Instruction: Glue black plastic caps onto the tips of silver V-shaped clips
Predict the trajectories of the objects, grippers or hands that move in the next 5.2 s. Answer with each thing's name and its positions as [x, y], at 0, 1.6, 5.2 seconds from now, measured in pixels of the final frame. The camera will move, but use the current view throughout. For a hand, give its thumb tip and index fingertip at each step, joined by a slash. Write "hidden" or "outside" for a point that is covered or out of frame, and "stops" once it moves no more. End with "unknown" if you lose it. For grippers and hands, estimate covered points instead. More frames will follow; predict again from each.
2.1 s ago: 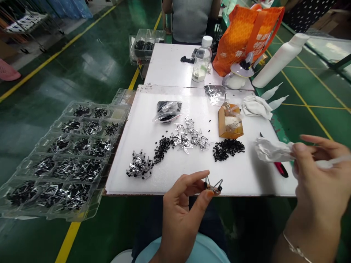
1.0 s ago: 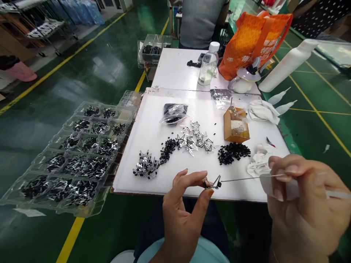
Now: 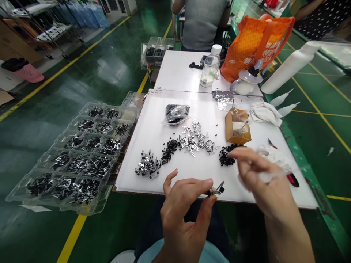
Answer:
small glue bottle with needle tip: hidden [283, 204] [204, 128]
left hand: [205, 194]/[214, 187] [146, 171]/[142, 162] [184, 143]/[188, 141]

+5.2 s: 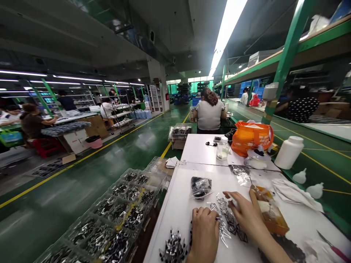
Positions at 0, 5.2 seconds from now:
left hand: [216, 221]/[221, 218] [78, 253]/[74, 251]

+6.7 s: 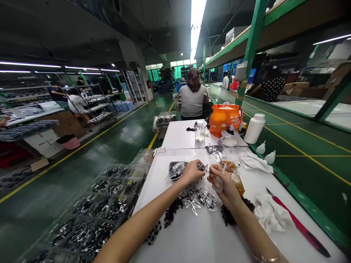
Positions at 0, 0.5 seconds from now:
handful of silver clips: [202, 168] [194, 176]
left hand: [207, 168]/[204, 164] [199, 172]/[197, 165]
right hand: [212, 166]/[210, 168] [205, 169]/[204, 173]

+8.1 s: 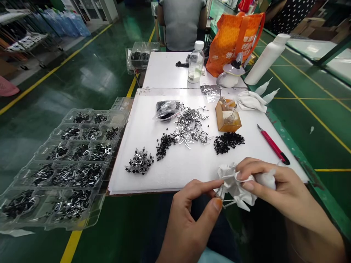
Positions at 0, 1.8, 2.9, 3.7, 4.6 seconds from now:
small glue bottle with needle tip: [266, 180] [213, 144] [217, 174] [222, 187] [228, 188]
crumpled white tissue: [237, 186] [256, 149] stops
silver V-shaped clip: [224, 197] [182, 193] [174, 183] [186, 182] [201, 183]
small black plastic cap: hidden hidden [206, 163] [215, 170] [219, 173]
left hand: [220, 197]/[226, 183] [176, 189]/[183, 185] [168, 180]/[171, 180] [181, 180]/[183, 182] [194, 186]/[198, 186]
right hand: [239, 182]/[240, 182] [198, 141]/[197, 141] [203, 161]/[200, 162] [214, 167]/[212, 168] [218, 172]/[221, 173]

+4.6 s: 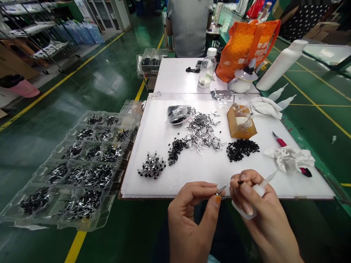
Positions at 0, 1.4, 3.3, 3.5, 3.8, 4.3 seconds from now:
small glue bottle with needle tip: [251, 199] [253, 205] hidden [318, 158] [288, 128] [255, 162]
silver V-shaped clip: [221, 192] [228, 194] [216, 191] [215, 190] [217, 196] [217, 191]
small black plastic cap: [240, 183] [227, 198] [213, 190] [213, 191] [211, 191] [212, 188]
left hand: [213, 195]/[219, 195] [229, 199]/[229, 199] [213, 188]/[214, 190] [213, 189]/[211, 191] [218, 190]/[210, 191] [215, 186]/[210, 190]
right hand: [240, 181]/[241, 182] [227, 194]/[230, 194] unknown

